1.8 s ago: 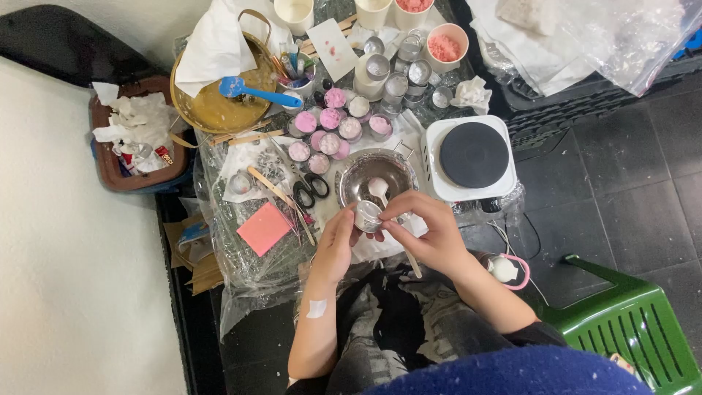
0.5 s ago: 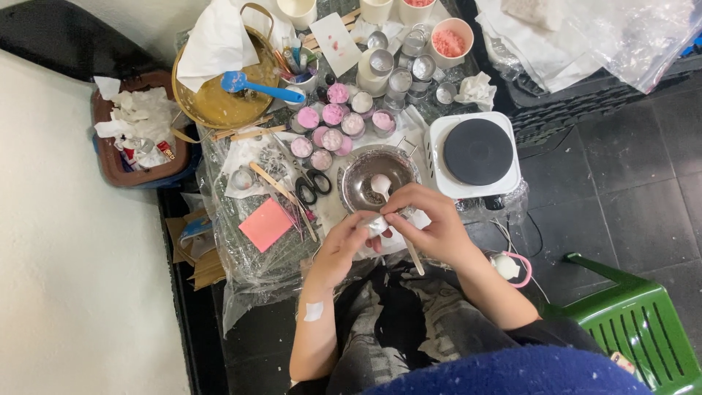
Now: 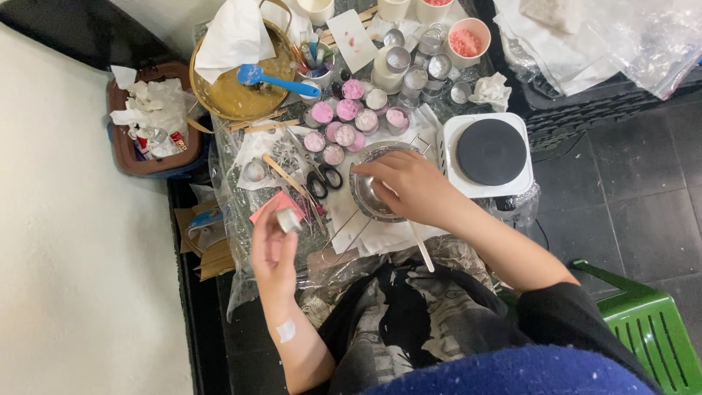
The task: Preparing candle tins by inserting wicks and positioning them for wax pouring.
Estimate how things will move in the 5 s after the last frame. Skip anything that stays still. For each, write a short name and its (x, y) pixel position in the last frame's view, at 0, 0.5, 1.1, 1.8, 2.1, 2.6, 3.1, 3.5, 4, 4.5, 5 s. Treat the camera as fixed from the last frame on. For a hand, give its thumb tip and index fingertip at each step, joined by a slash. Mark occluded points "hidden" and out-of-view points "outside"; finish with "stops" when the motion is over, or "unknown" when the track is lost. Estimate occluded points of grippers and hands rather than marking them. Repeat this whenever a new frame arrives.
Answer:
small aluminium tealight tin with pink wax: (288, 221) (270, 220) (280, 211) (294, 210) (302, 214) (320, 221) (330, 220) (372, 220) (384, 226) (381, 224) (376, 227)
left hand: (297, 231)/(279, 201) (282, 226)/(259, 213) (290, 217)/(268, 204) (307, 215)/(280, 202) (316, 222)/(285, 205) (337, 227)/(305, 210) (346, 227)/(315, 209) (387, 227)/(374, 207) (396, 233)/(394, 214) (396, 226)/(389, 211) (395, 226)/(387, 213)
right hand: (376, 186)/(356, 169) (304, 190)/(300, 184) (316, 147)/(315, 144) (305, 181)/(307, 169) (307, 177)/(307, 166) (290, 174)/(298, 166) (356, 179)/(358, 171) (403, 230)/(404, 224) (413, 230)/(411, 223) (408, 226)/(407, 217) (405, 222)/(405, 217)

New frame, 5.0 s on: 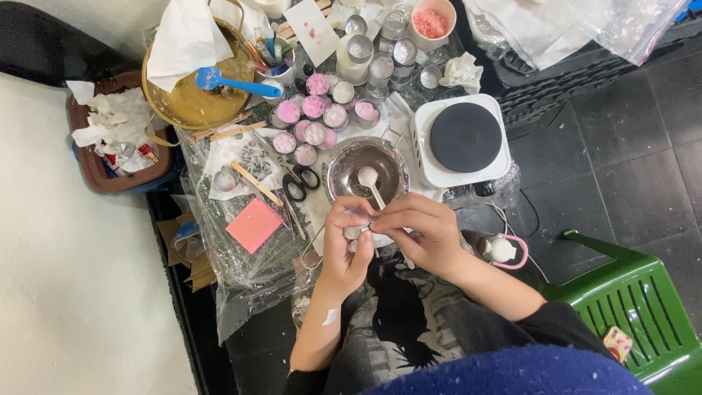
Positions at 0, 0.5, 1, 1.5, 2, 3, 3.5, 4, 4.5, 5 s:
small aluminium tealight tin with pink wax: (355, 229) (357, 232) (341, 221) (349, 212) (380, 209) (480, 138) stops
small aluminium tealight tin with pale pink wax: (314, 133) (314, 133) (314, 133) (314, 133) (314, 133) (314, 133) (314, 133) (314, 133) (318, 149) (363, 203)
thin metal pin: (371, 224) (383, 221) (388, 191) (391, 199) (401, 209) (505, 198) (500, 195) (495, 191) (464, 198) (407, 211)
left hand: (370, 231)/(360, 220) (367, 235)/(359, 222) (329, 226)/(339, 212) (341, 215)/(349, 192) (385, 227)/(367, 182) (386, 227)/(357, 182) (380, 225)/(347, 181) (309, 186)/(293, 165) (330, 160)/(313, 136) (370, 221)/(359, 183)
right hand: (380, 228)/(377, 224) (400, 221)/(399, 215) (389, 200)/(388, 189) (386, 205)/(385, 200) (380, 225)/(378, 192) (485, 193)/(516, 202) (500, 189)/(509, 195) (485, 189)/(499, 184) (457, 199)/(468, 188) (411, 212)/(410, 203)

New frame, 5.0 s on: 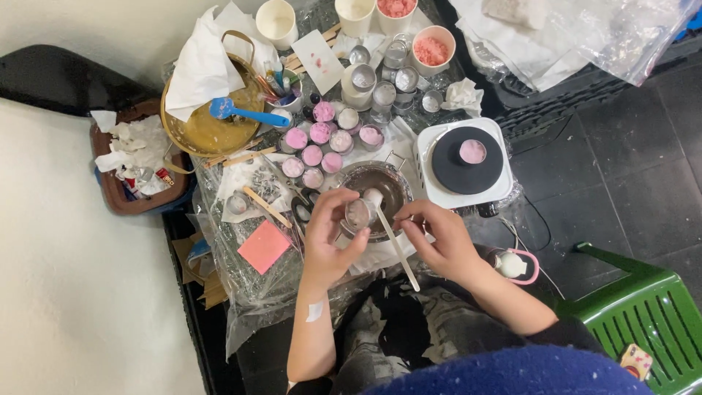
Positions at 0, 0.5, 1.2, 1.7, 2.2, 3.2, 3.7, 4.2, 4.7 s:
small aluminium tealight tin with pale pink wax: (359, 213) (366, 219) (367, 224) (362, 220) (371, 220) (371, 225) stops
thin metal pin: (401, 221) (389, 228) (389, 215) (385, 208) (379, 209) (375, 214) (376, 215) (373, 217) (371, 219)
left hand: (366, 230)/(354, 195) (381, 229)/(350, 201) (383, 236)/(358, 210) (382, 231)/(354, 207) (389, 235)/(363, 212) (383, 240)/(362, 215) (379, 241)/(363, 213) (372, 239)/(360, 215) (367, 236)/(363, 218)
right hand: (406, 221)/(404, 212) (397, 230)/(395, 220) (395, 219)/(393, 211) (396, 217)/(391, 205) (388, 219)/(383, 208) (393, 219)/(385, 210) (393, 219)/(386, 212) (394, 223)/(381, 215) (390, 224)/(378, 218)

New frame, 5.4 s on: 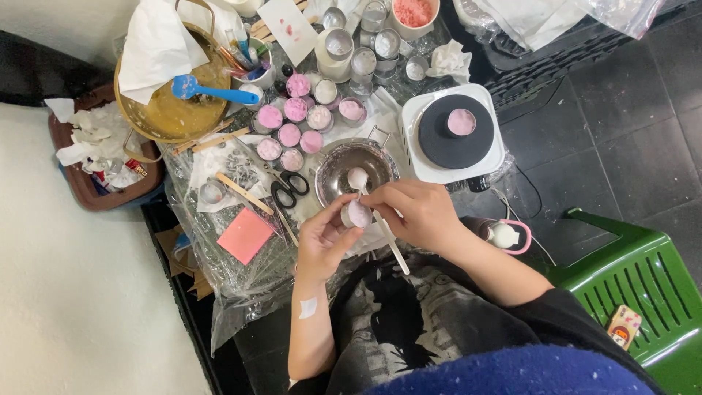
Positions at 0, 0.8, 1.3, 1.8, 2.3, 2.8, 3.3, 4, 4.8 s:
small aluminium tealight tin with pale pink wax: (356, 214) (360, 214) (373, 217) (347, 217) (349, 211) (352, 208) (356, 209) stops
thin metal pin: (360, 199) (361, 200) (362, 181) (368, 181) (365, 218) (364, 216) (370, 203) (377, 188) (384, 208)
left hand: (361, 232)/(353, 195) (360, 227)/(358, 197) (368, 228)/(376, 203) (349, 235)/(346, 197) (364, 227)/(339, 196) (365, 222)/(348, 193) (367, 217)/(346, 190) (365, 219)/(343, 192) (363, 224)/(343, 189)
right hand: (374, 208)/(368, 202) (381, 205)/(369, 201) (370, 188)/(370, 180) (380, 184)/(375, 174) (378, 214)/(375, 207) (375, 218)/(371, 212) (387, 190)/(369, 175) (375, 198)/(378, 189) (377, 217)/(363, 199)

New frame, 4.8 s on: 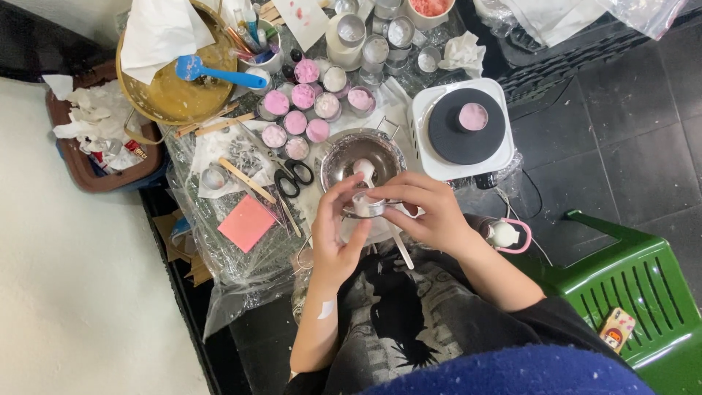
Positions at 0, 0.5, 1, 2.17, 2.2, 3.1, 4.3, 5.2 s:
small aluminium tealight tin with pale pink wax: (367, 203) (358, 206) (351, 207) (352, 212) (353, 212) (352, 206) (336, 202) (350, 212)
thin metal pin: (392, 202) (382, 195) (373, 209) (367, 212) (367, 212) (368, 208) (364, 194) (365, 204)
left hand: (369, 217)/(350, 181) (346, 213)/(359, 187) (346, 216)/(354, 192) (352, 217)/(355, 207) (352, 217)/(355, 206) (351, 211)/(354, 198) (346, 204)/(339, 190) (359, 218)/(356, 194)
right hand: (384, 211)/(372, 192) (392, 194)/(384, 186) (387, 209)/(386, 202) (377, 212)/(375, 209) (377, 211)/(375, 209) (378, 207)/(377, 203) (377, 191)/(380, 187) (375, 206)/(372, 198)

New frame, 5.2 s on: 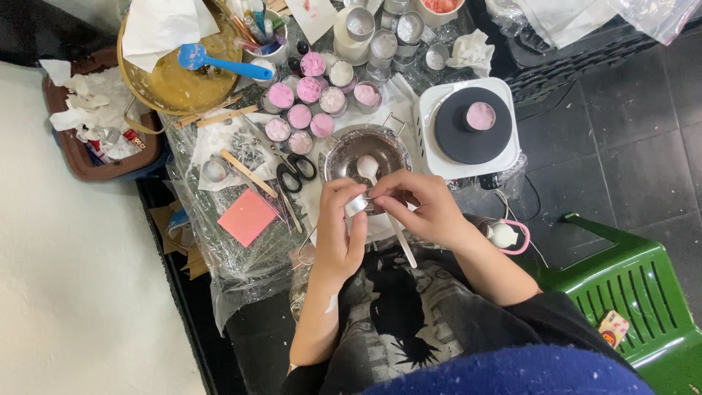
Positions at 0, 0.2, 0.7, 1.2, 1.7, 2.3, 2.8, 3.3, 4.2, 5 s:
small aluminium tealight tin with pale pink wax: (354, 205) (357, 206) (357, 206) (355, 203) (340, 192) (340, 200) (349, 195) (363, 199) (357, 196) (363, 205)
thin metal pin: (370, 197) (370, 196) (369, 205) (375, 188) (362, 183) (367, 179) hidden hidden (370, 183) (373, 196)
left hand: (364, 212)/(362, 187) (368, 212)/(364, 188) (370, 208)/(364, 187) (374, 208)/(361, 184) (322, 194)/(341, 169) (314, 198)/(341, 182) (335, 202)/(337, 184) (364, 212)/(342, 178) (366, 212)/(337, 181) (373, 216)/(351, 197)
right hand: (380, 200)/(377, 192) (380, 197)/(378, 192) (382, 203)/(376, 199) (390, 192)/(386, 188) (372, 184)/(376, 179) (376, 184)/(382, 180) (379, 196)/(376, 176) (382, 202)/(372, 182) (379, 192)/(382, 184) (386, 198)/(385, 190)

